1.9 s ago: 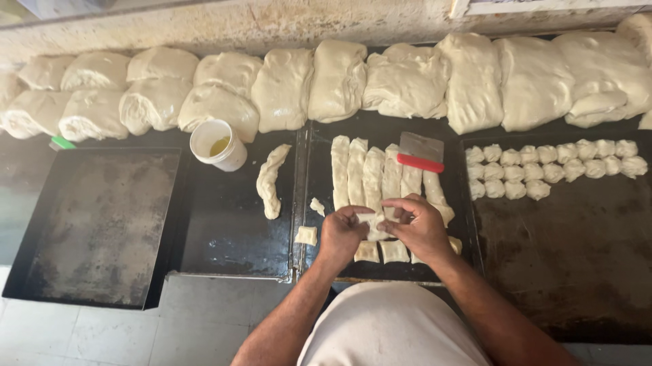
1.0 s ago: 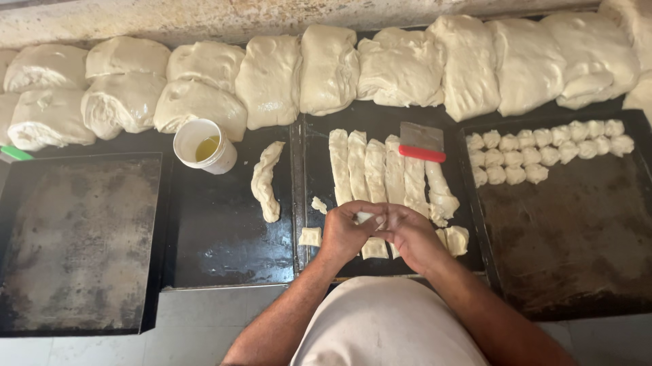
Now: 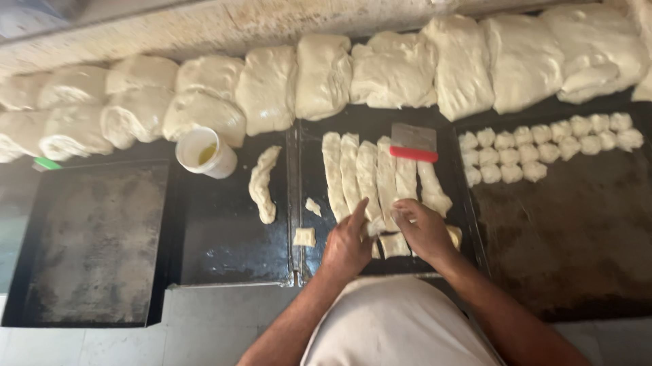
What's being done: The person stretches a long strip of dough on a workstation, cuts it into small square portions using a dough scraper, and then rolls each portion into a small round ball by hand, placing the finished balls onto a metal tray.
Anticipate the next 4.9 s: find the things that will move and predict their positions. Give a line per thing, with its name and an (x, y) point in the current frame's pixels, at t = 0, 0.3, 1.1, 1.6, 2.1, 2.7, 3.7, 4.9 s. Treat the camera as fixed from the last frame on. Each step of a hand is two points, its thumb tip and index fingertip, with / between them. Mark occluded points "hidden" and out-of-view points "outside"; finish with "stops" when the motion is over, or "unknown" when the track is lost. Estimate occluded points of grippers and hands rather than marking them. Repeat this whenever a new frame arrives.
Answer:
small dough portion: (376, 226) (367, 224) (472, 195) (550, 165) stops
small dough portion: (304, 237) (304, 237) (304, 237) (304, 237) (299, 237) (275, 244) (370, 217) (376, 221)
left hand: (374, 237)/(366, 198) (370, 233)/(364, 212) (365, 225)/(372, 218) (330, 234)/(333, 230) (303, 239)/(293, 230) (275, 247)/(267, 229) (336, 218)/(333, 208) (380, 224)/(375, 207)
right hand: (396, 207)/(397, 203) (372, 227)/(373, 220) (474, 200)/(490, 179) (622, 153)/(616, 165) (423, 198)/(420, 199) (303, 220)/(298, 215) (384, 215)/(375, 205) (379, 219)/(386, 214)

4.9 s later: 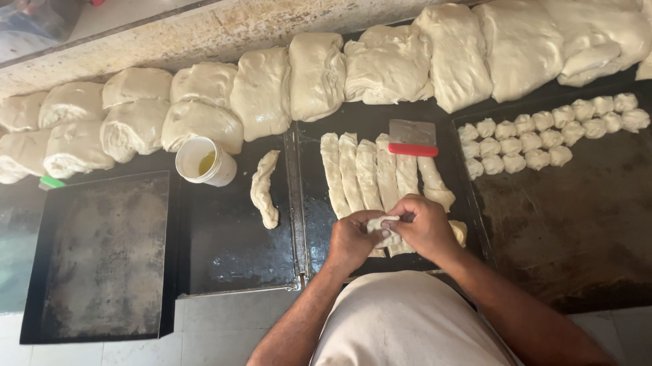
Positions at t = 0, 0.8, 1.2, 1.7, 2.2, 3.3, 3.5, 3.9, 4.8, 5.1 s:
small dough portion: (383, 228) (372, 229) (381, 223) (381, 229) (434, 221) (385, 220) (406, 207) outside (588, 156) (588, 156)
small dough portion: (341, 253) (341, 253) (341, 253) (341, 253) (341, 253) (341, 253) (341, 253) (341, 253) (346, 248) (347, 230)
left hand: (388, 230)/(381, 213) (366, 227)/(375, 215) (385, 226)/(387, 213) (375, 240)/(374, 219) (371, 234)/(364, 211) (376, 224)/(388, 215) (367, 217)/(374, 213) (325, 230)/(328, 228) (348, 254)/(338, 243) (348, 231)/(349, 224)
right hand: (386, 225)/(393, 220) (379, 241)/(373, 230) (391, 211)/(379, 209) (380, 232)/(382, 227) (440, 205)/(418, 201) (388, 224)/(392, 207) (405, 212)/(413, 194) outside (476, 215)/(473, 212) (394, 219)/(391, 208)

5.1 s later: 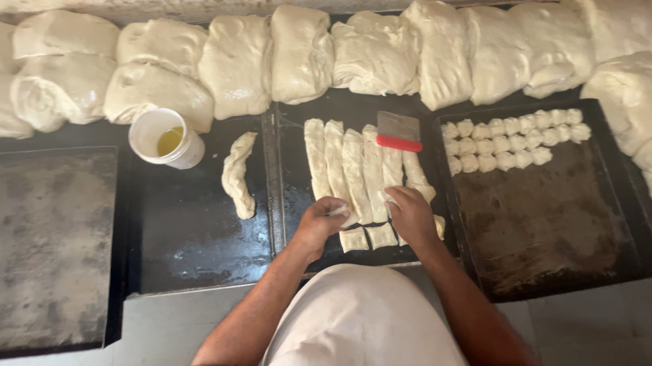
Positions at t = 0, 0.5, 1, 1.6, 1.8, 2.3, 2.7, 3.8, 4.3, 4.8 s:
small dough portion: (341, 212) (385, 221) (383, 228) (368, 222) (389, 223) (485, 236) (406, 215) outside hidden hidden
left hand: (347, 214)/(346, 206) (379, 228)/(372, 216) (382, 226)/(378, 210) (382, 229)/(368, 192) (387, 237)/(384, 212) (380, 212)/(370, 204) (402, 225)/(398, 197) (348, 213)/(350, 208) (339, 248)/(333, 249) (223, 253)/(217, 252)
right hand: (391, 203)/(388, 192) (404, 225)/(399, 218) (390, 235)/(394, 221) (377, 222)/(372, 213) (385, 221)/(386, 214) (498, 194)/(474, 216) (410, 211)/(415, 209) outside unknown

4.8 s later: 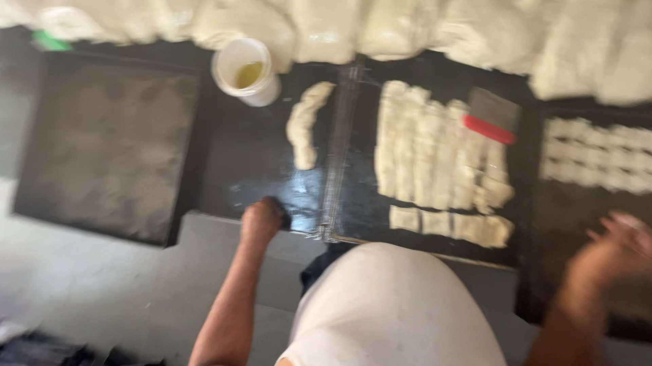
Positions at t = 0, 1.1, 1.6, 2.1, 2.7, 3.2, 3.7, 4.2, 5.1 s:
small dough portion: (404, 219) (429, 234) (428, 212) (430, 186) (437, 219) (459, 224) (476, 239) (427, 198) (471, 211)
left hand: (279, 210)/(273, 207) (432, 238)/(416, 227) (424, 218)/(417, 205) (435, 212)/(422, 186) (445, 227)/(445, 211) (440, 233)/(447, 207) (444, 230)/(464, 222) (425, 191)/(424, 180) (447, 206)/(449, 188)
right hand: (650, 216)/(648, 212) (477, 210)/(470, 204) (440, 217)/(439, 206) (442, 176)/(442, 168) (446, 210)/(437, 191) (446, 220)/(449, 213) (459, 237)/(463, 235) (505, 175)/(483, 175) (454, 238)/(463, 214)

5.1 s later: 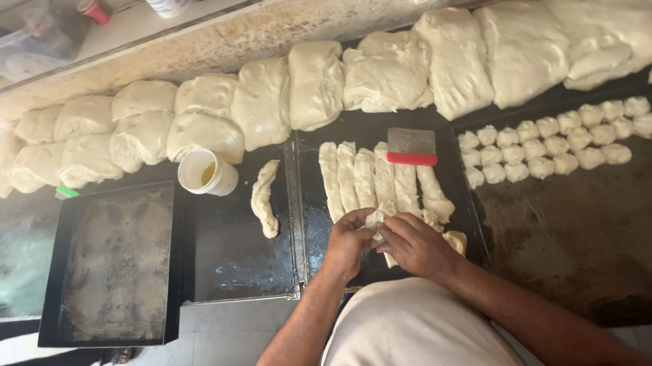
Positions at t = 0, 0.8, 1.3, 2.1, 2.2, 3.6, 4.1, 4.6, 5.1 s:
small dough portion: (376, 223) (450, 188) outside (634, 133) stops
small dough portion: (391, 259) (391, 259) (391, 259) (389, 243) (376, 247) (373, 235) (393, 224) (453, 260) (395, 220)
left hand: (374, 226)/(375, 210) (359, 214)/(366, 208) (356, 227)/(360, 224) (360, 232)/(362, 227) (357, 241)/(355, 230) (373, 242)/(380, 227) (388, 239)/(382, 213) (382, 218)/(379, 221) (391, 231)/(388, 205)
right hand: (381, 252)/(380, 227) (457, 192)/(462, 177) outside (394, 246)/(398, 239) (380, 251)/(383, 244) (374, 239)/(379, 220) (390, 225)/(392, 217) (473, 244)/(459, 245) (402, 218)/(404, 212)

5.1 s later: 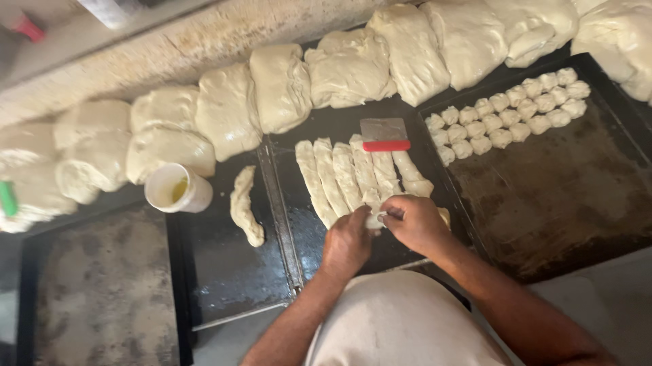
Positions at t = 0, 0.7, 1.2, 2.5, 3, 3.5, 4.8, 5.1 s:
small dough portion: (375, 220) (383, 217) outside (574, 115) stops
small dough portion: (401, 227) (401, 227) (401, 227) (383, 247) (381, 243) (363, 239) (386, 229) (378, 259)
left hand: (374, 231)/(366, 205) (360, 218)/(366, 212) (328, 235)/(331, 231) (366, 249)/(360, 237) (382, 245)/(376, 224) (354, 238)/(351, 228) (379, 239)/(372, 214) (354, 253)/(362, 242)
right hand: (382, 216)/(383, 210) (387, 221)/(389, 202) outside (384, 241)/(387, 236) (395, 232)/(393, 229) (358, 240)/(362, 229) (378, 236)/(379, 225) (364, 265)/(367, 258)

